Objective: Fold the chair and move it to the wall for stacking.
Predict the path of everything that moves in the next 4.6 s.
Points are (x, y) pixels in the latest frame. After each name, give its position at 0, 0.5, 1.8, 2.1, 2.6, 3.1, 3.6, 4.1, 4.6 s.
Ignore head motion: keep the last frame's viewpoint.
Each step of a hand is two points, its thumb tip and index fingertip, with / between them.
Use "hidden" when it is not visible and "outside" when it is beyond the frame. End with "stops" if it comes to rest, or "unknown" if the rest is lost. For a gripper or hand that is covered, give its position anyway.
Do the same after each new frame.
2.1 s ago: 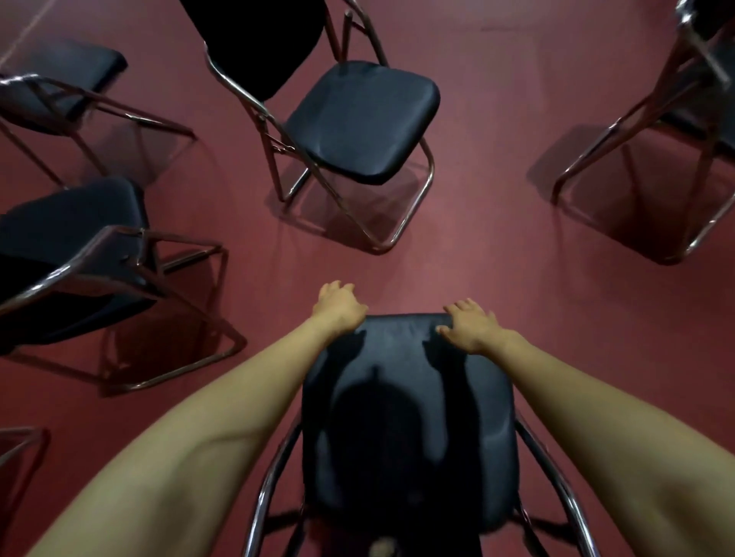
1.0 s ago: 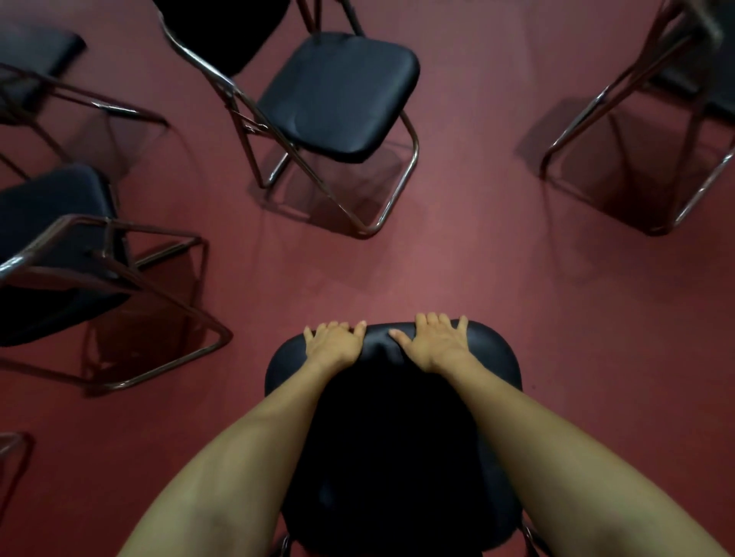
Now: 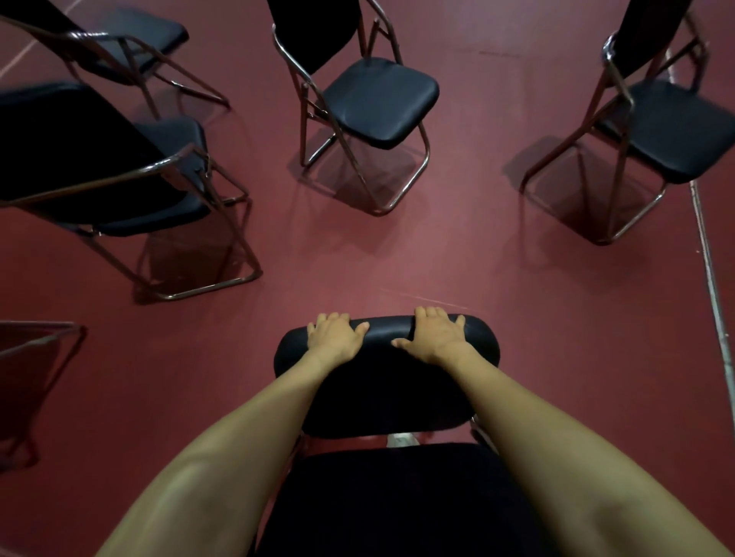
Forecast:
black folding chair with chrome frame: (388, 436) (400, 465) (424, 486) (435, 459) (445, 516) outside hidden hidden hidden
left hand: (364, 322)/(343, 324) (364, 359)/(340, 360) (322, 436)/(315, 438) (352, 480)/(282, 552) outside outside unknown
right hand: (391, 339)/(416, 315) (393, 382)/(420, 350) (400, 424)/(408, 376) (403, 411)/(396, 368) (401, 444)/(380, 424) outside unknown

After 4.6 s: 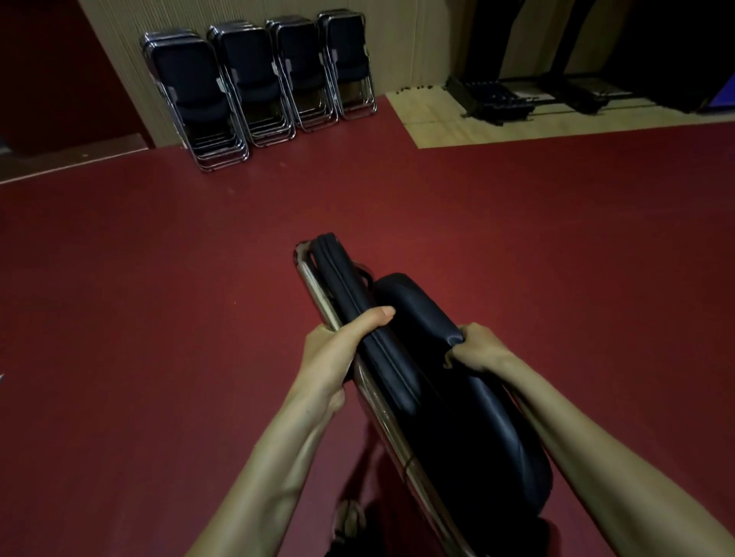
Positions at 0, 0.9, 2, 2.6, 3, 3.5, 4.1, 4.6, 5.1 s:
black folding chair with chrome frame: (425, 396) (329, 149) (295, 64) (281, 46) (270, 45) (263, 46) (260, 48) (255, 31) (254, 32)
left hand: (395, 312)/(382, 310) (312, 97)/(311, 104) (281, 31)/(282, 38) (268, 17)/(267, 26) (256, 21)/(255, 26) (251, 27)/(250, 32) (250, 33)/(250, 34) stops
right hand: (443, 363)/(446, 347) (347, 156)/(353, 157) (306, 71)/(308, 73) (284, 48)/(287, 52) (271, 51)/(269, 53) (261, 54)/(256, 56) (255, 57)/(246, 57) (264, 24)/(256, 31) (267, 29)/(260, 33)

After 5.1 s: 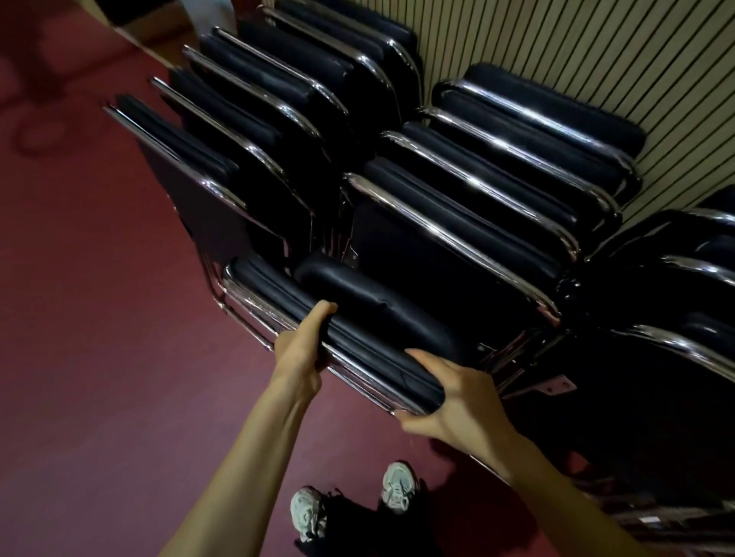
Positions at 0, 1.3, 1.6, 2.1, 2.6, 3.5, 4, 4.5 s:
black folding chair with chrome frame: (356, 333) (394, 292) (397, 296) (391, 309) (386, 328) (397, 315) (367, 376) (367, 376)
left hand: (341, 305)/(332, 317) (402, 227)/(384, 254) (406, 228)/(389, 257) (393, 228)/(373, 258) (384, 252)/(382, 261) (403, 245)/(391, 264) (245, 371)/(253, 365) unknown
right hand: (394, 413)/(403, 348) (445, 321)/(459, 287) (458, 318)/(468, 280) (431, 333)/(458, 280) (430, 339)/(451, 288) (443, 338)/(466, 279) (286, 393)/(301, 331) unknown

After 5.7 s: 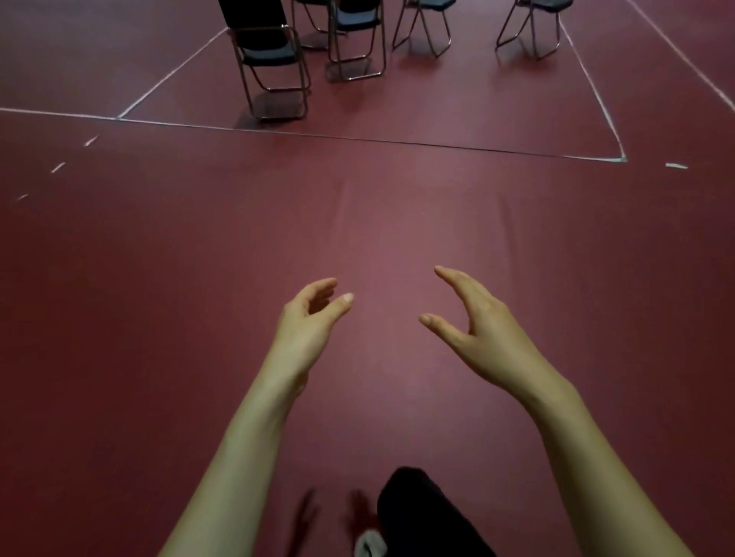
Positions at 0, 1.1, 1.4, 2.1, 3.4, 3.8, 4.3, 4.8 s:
black folding chair with chrome frame: (266, 48) (266, 48) (266, 48) (266, 48) (266, 48) (274, 59) (269, 46) (254, 18)
left hand: (350, 296)/(340, 277) (262, 8)/(261, 9) outside outside (268, 39)/(266, 42) (275, 47)/(271, 54) (269, 36)/(270, 42) (259, 7)/(256, 16)
right hand: (423, 314)/(435, 262) (284, 7)/outside outside outside (282, 38)/(287, 41) (280, 45)/(287, 53) (276, 33)/(283, 41) (265, 7)/(272, 15)

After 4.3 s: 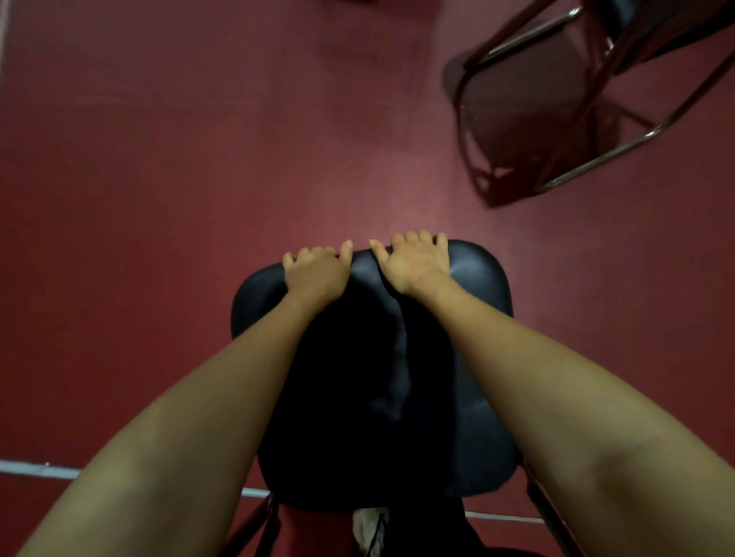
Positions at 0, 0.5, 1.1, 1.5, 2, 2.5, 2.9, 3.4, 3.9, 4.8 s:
black folding chair with chrome frame: (379, 390) outside outside outside outside outside outside outside hidden hidden
left hand: (336, 251)/(334, 243) (361, 441)/(324, 416) outside outside unknown
right hand: (374, 241)/(398, 245) (411, 433)/(446, 400) outside outside outside outside outside outside unknown

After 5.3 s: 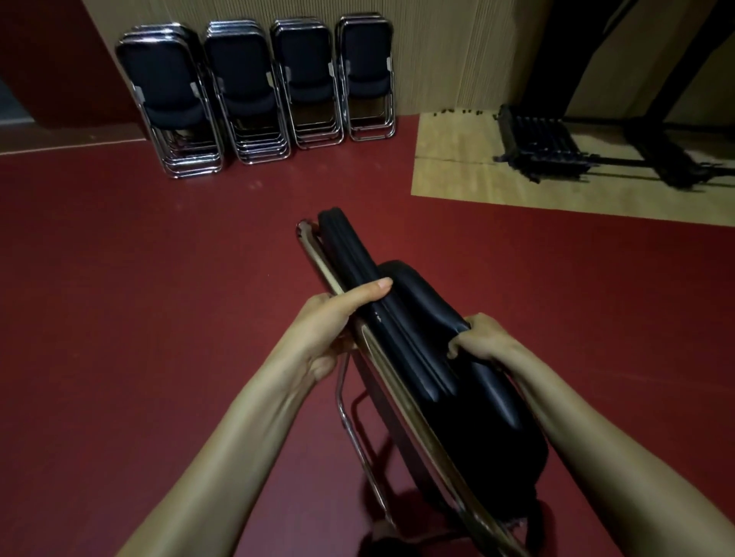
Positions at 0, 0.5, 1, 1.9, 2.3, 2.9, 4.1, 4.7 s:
black folding chair with chrome frame: (425, 379) (367, 195) (340, 119) (322, 61) (318, 48) (314, 46) stops
left hand: (395, 285)/(388, 297) (343, 125)/(342, 136) (323, 64)/(324, 71) (307, 28)/(308, 30) (306, 17)/(306, 24) (302, 25)/(302, 27) stops
right hand: (450, 355)/(450, 344) (388, 197)/(392, 196) (359, 126)/(365, 127) (336, 65)/(339, 69) (328, 55)/(329, 57) (315, 53)/(311, 55) (311, 59)/(305, 61) (306, 57)/(303, 58)

